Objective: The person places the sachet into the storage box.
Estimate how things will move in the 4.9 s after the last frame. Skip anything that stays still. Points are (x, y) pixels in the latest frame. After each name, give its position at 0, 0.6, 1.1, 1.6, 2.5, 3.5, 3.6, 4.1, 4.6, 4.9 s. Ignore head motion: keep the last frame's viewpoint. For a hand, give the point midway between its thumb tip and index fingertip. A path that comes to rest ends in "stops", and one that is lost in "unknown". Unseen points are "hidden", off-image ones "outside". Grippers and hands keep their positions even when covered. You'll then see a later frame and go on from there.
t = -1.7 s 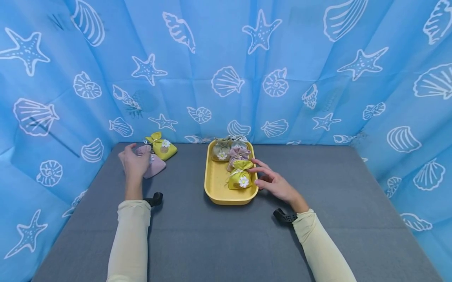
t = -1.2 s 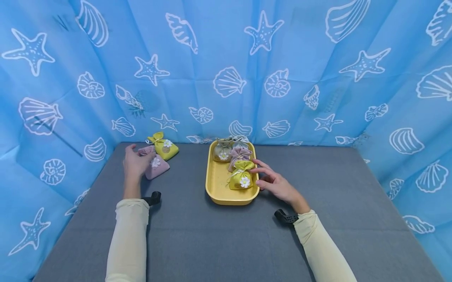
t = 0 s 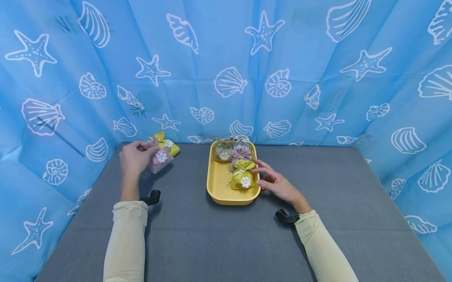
pink sachet with white flower: (160, 157) (171, 149) (188, 144) (203, 142) (222, 149) (225, 156) (225, 157) (224, 159) (223, 163) (223, 162)
left hand: (157, 147) (170, 138) (189, 134) (209, 130) (231, 140) (237, 148) (236, 149) (234, 154) stops

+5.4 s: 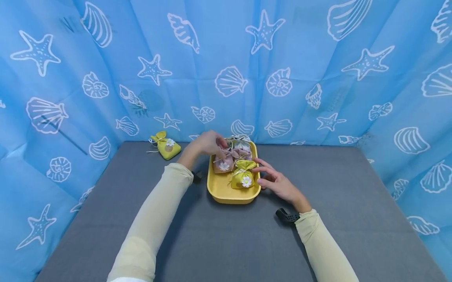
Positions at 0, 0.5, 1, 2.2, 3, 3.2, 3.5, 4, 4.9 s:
yellow sachet with white flower: (167, 146) (167, 146) (167, 146) (169, 145) (173, 145) (176, 142) (183, 139) (196, 135) (221, 152)
left hand: (231, 153) (207, 138) (182, 131) (165, 135) (178, 138) (181, 135) (186, 132) (202, 130) (225, 145)

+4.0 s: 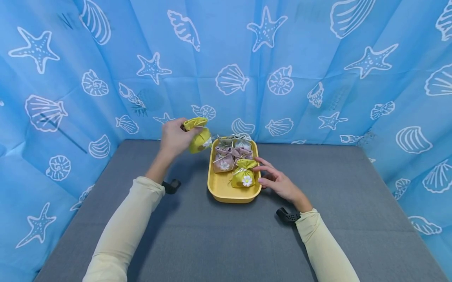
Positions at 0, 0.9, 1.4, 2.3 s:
yellow sachet with white flower: (199, 136) (223, 152) (224, 165) (223, 175)
left hand: (202, 128) (225, 144) (230, 159) (231, 168)

